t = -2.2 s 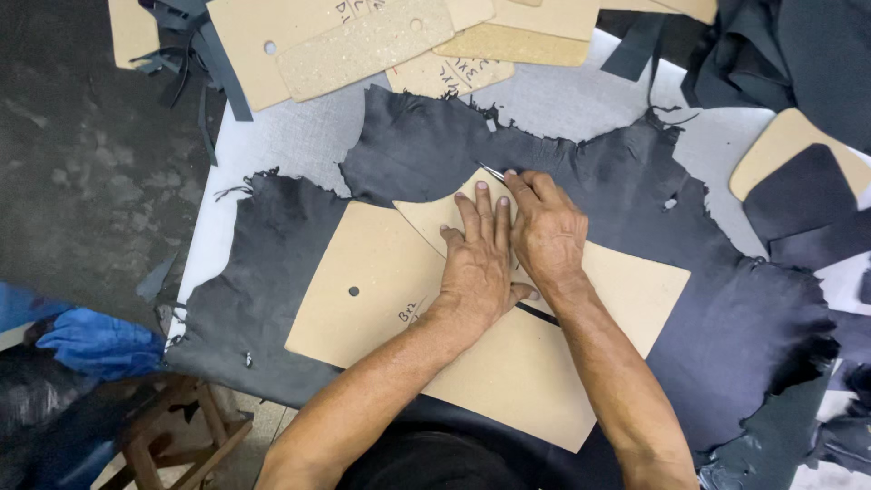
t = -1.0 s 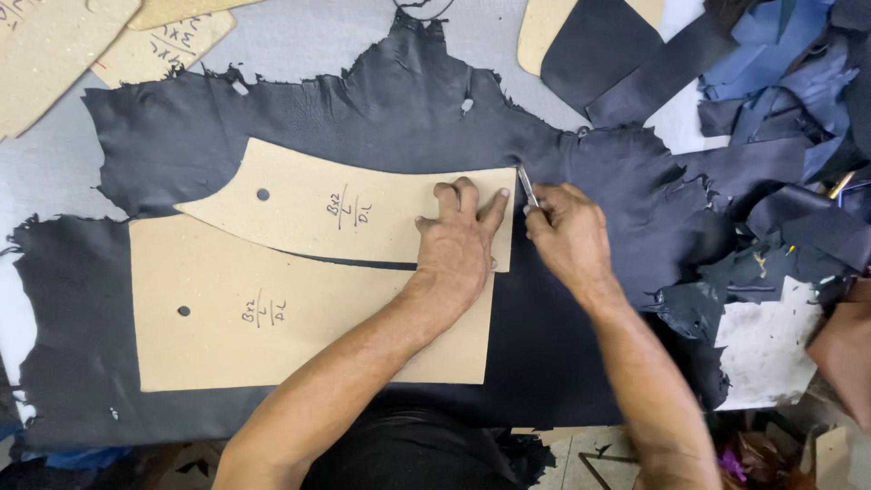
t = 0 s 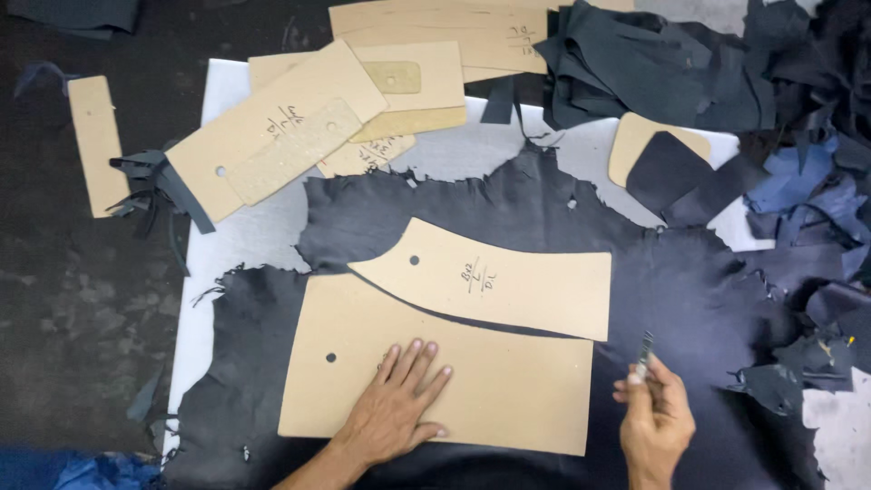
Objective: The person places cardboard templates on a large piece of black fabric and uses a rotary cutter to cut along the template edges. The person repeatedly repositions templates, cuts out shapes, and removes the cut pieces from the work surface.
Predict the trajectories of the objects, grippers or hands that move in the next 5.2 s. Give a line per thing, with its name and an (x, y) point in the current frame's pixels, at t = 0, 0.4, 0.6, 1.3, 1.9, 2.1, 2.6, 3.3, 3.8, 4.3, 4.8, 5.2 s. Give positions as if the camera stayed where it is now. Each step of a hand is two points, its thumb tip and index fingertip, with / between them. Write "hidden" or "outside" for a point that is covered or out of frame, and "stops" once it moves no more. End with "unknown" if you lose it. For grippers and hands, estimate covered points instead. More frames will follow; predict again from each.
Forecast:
slim metal cutting knife: (644, 357) (420, 242) (365, 235) (380, 229) (411, 176) (416, 212) (336, 263) (385, 288) (582, 307) (581, 320) (563, 275) (568, 275)
narrow curved cardboard template: (490, 282) (490, 282) (490, 282) (490, 282) (490, 282) (490, 282) (490, 282) (490, 282) (490, 282) (501, 234) (88, 158) (88, 213)
left hand: (453, 428)/(455, 359) (422, 343)/(401, 284) (416, 331)/(389, 265) (409, 321)/(404, 270) (404, 280)/(384, 248) (388, 269)/(383, 232) (394, 235)/(399, 235) (332, 218)/(383, 218) (323, 214)/(382, 207) (419, 223)/(393, 165) (6, 312)/(11, 284) (238, 311)/(249, 276)
right hand: (634, 370)/(643, 349) (448, 256)/(430, 241) (389, 239)/(366, 229) (402, 241)/(377, 219) (435, 174)/(417, 165) (438, 224)/(425, 209) (357, 281)/(345, 261) (410, 311)/(397, 284) (616, 330)/(589, 301) (570, 308)/(590, 283) (536, 291)/(569, 306) (534, 283)/(560, 276)

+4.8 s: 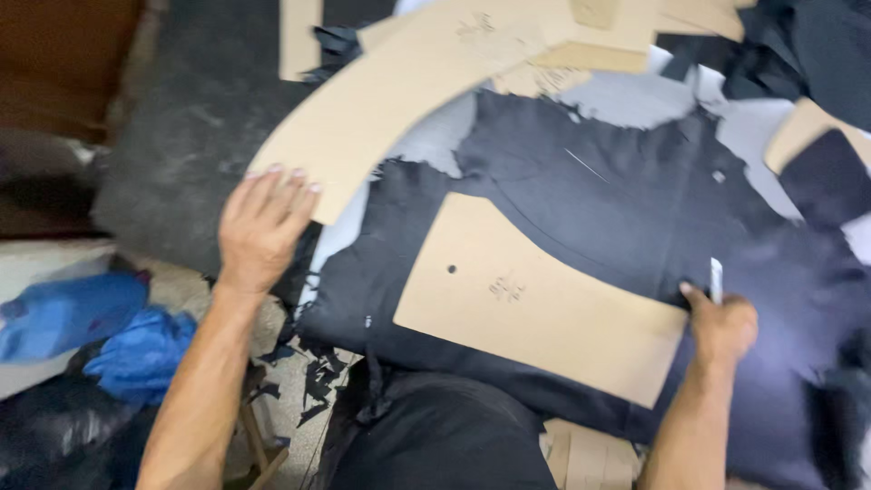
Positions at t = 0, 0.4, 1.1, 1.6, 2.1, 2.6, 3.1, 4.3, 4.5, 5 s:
slim metal cutting knife: (716, 283) (758, 289) (738, 325) (817, 255) hidden hidden hidden (533, 192) (579, 171) (564, 164)
narrow curved cardboard template: (381, 84) (334, 130) stops
curved black leather panel: (592, 231) (608, 228) (614, 242) (689, 206) (620, 84) (647, 27) (595, 46) (340, 99) stops
large black leather hide: (599, 279) (599, 279) (599, 279) (599, 279) (599, 279) (599, 279) (599, 279) (600, 315) (587, 299) (574, 296)
small black leather piece: hidden hidden hidden hidden hidden hidden hidden (492, 167) (512, 148) (493, 148)
left hand: (299, 213)/(311, 190) (463, 254)/(482, 226) (624, 282)/(646, 223) (515, 200)/(546, 180) (499, 189)/(492, 180) (514, 135)/(510, 136) (479, 123)/(480, 120) (464, 179)/(451, 165) (462, 163)/(448, 155) (451, 152)/(439, 136)
right hand: (685, 292)/(711, 312) (718, 288)/(745, 288) (713, 304)/(726, 297) (868, 216)/(865, 213) (741, 25)/(738, 24) outside outside (535, 193)/(545, 191) (566, 163)/(579, 167) (550, 160)/(567, 167)

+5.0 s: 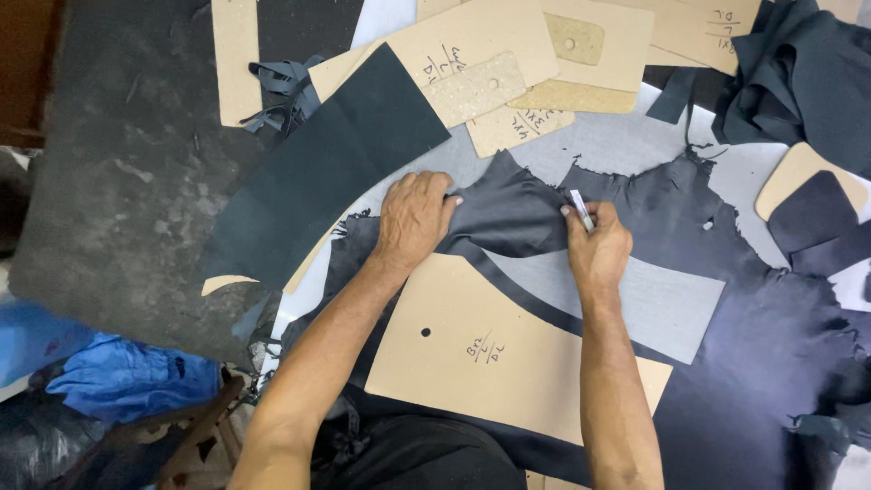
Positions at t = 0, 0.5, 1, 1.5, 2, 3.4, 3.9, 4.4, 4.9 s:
slim metal cutting knife: (581, 211) (698, 201) (594, 227) (553, 125) (610, 125) (561, 224) (681, 171) (514, 107) (683, 165)
small rectangular template with red mark: (520, 128) (520, 128) (520, 128) (520, 128) (520, 128) (520, 128) (520, 128) (500, 96) (589, 147)
large black leather hide: (578, 327) (588, 326) (621, 341) (615, 349) (615, 349) (591, 350) (597, 344) (603, 337) (603, 337)
small black leather piece: (508, 207) (529, 211) (529, 211) (529, 211) (529, 211) (522, 226) (542, 214) (537, 166) (537, 166)
large rectangular cardboard template: (442, 65) (442, 65) (473, 57) (442, 27) stops
speckled pale strip template: (476, 90) (476, 90) (518, 84) (490, 32) stops
yellow rounded strip template: (574, 97) (574, 97) (574, 97) (585, 111) (593, 118) (604, 80) stops
left hand: (460, 202)/(448, 186) (453, 224)/(442, 210) (494, 129)/(495, 49) (505, 274)/(499, 269) (511, 305)/(506, 302) (497, 205)/(490, 188) (483, 220)/(494, 184) (474, 180)/(486, 130) (470, 170)/(479, 142)
right hand: (567, 206)/(584, 213) (674, 208)/(700, 206) (597, 215)/(604, 211) (552, 144)/(585, 125) (575, 147)/(604, 143) (559, 225)/(573, 220) (667, 186)/(685, 175) (511, 123)/(546, 111) (645, 162)/(665, 164)

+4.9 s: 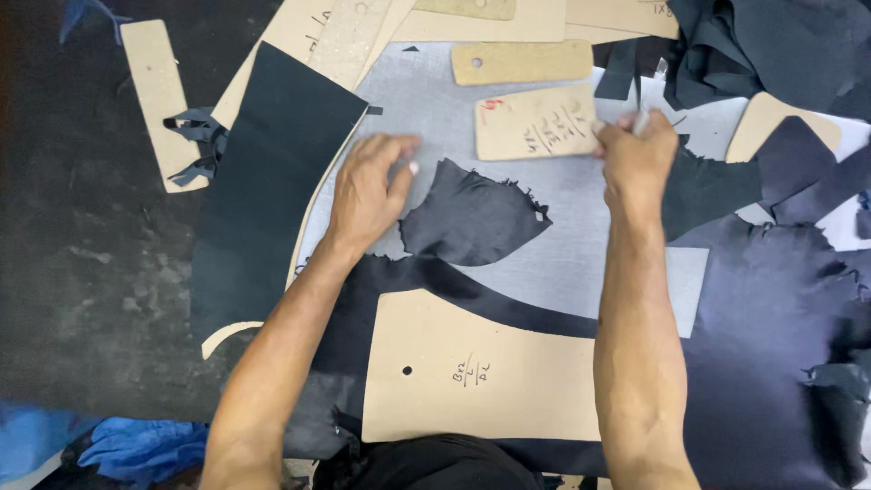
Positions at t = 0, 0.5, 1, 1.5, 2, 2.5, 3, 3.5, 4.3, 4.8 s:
slim metal cutting knife: (640, 124) (560, 218) (568, 183) (547, 195) (529, 205) (531, 283) (432, 249) (460, 253) (563, 248) (498, 172)
small rectangular template with red mark: (536, 122) (470, 205) (468, 195) (464, 206) (464, 206) (464, 206) (464, 206) (464, 206) (478, 189) (412, 99)
left hand: (410, 169)/(413, 140) (422, 237)/(427, 204) (479, 262)/(474, 208) (503, 288)/(492, 224) (499, 286)/(489, 223) (478, 223)/(477, 218) (492, 205)/(496, 209) (478, 216)/(513, 209) (445, 203)/(488, 137) (458, 197)/(465, 162)
right hand: (601, 127)/(621, 126) (531, 218)/(545, 225) (565, 207)/(568, 182) (493, 201)/(473, 176) (533, 220)/(533, 198) (529, 302)/(531, 278) (433, 259)/(431, 237) (496, 261)/(475, 246) (569, 247)/(570, 227) (498, 191)/(509, 181)

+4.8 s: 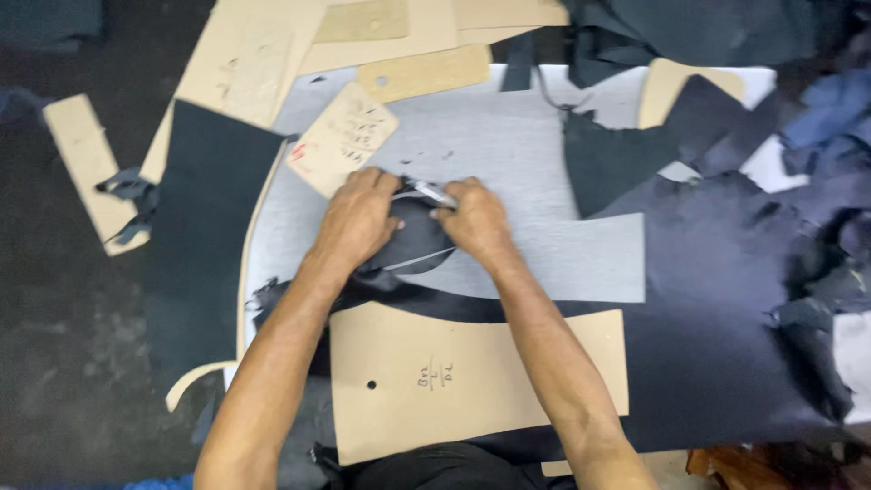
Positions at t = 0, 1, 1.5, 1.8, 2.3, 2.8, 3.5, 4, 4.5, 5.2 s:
slim metal cutting knife: (434, 195) (799, 114) (737, 341) (728, 481) outside (593, 475) (699, 408) hidden hidden (676, 372)
wide curved cardboard template: (474, 378) (474, 378) (474, 378) (474, 378) (474, 378) (474, 378) (550, 362) (716, 427) (737, 425) (504, 305)
small rectangular template with red mark: (342, 139) (342, 139) (394, 113) (679, 481) outside hidden hidden hidden hidden hidden
large black leather hide: (572, 308) (572, 308) (572, 308) (572, 308) (572, 308) (572, 308) (572, 308) (572, 308) (548, 323) (575, 274)
left hand: (399, 225)/(398, 191) (437, 59)/(412, 3) (398, 120)/(391, 105) (689, 480)/(705, 457) (547, 462)/(549, 440) outside/(556, 477) (426, 455)/(396, 424) (408, 245)/(393, 212) (260, 249)/(239, 227) (281, 458)/(278, 443)
right hand: (437, 212)/(446, 201) (774, 121)/(785, 101) (705, 326)/(706, 315) (715, 489)/(724, 454) outside (577, 479)/(566, 467) (673, 417)/(682, 402) outside outside (648, 377)/(648, 370)

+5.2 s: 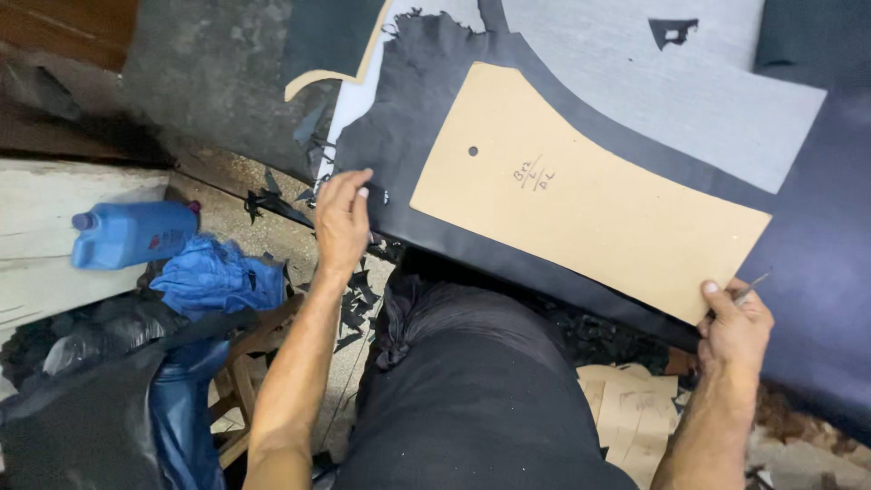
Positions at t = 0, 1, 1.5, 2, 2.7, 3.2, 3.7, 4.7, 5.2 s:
slim metal cutting knife: (746, 291) (822, 363) (831, 359) (772, 322) (722, 279) (696, 357) (646, 385) (684, 287) (688, 279)
wide curved cardboard template: (578, 204) (645, 271) (645, 268) (598, 240) (564, 176) (588, 163) (569, 158) (578, 150) (580, 141)
large black leather hide: (667, 170) (661, 190) (661, 181) (663, 192) stops
left hand: (362, 191)/(366, 173) (489, 35)/outside (497, 17)/(496, 0) unknown
right hand: (712, 292)/(714, 288) (773, 349)/(772, 350) (774, 339)/(769, 341) (727, 309)/(728, 309) (696, 275)/(701, 274) (656, 307)/(701, 283) (630, 336)/(649, 307) (677, 273)/(691, 261) (684, 267)/(698, 257)

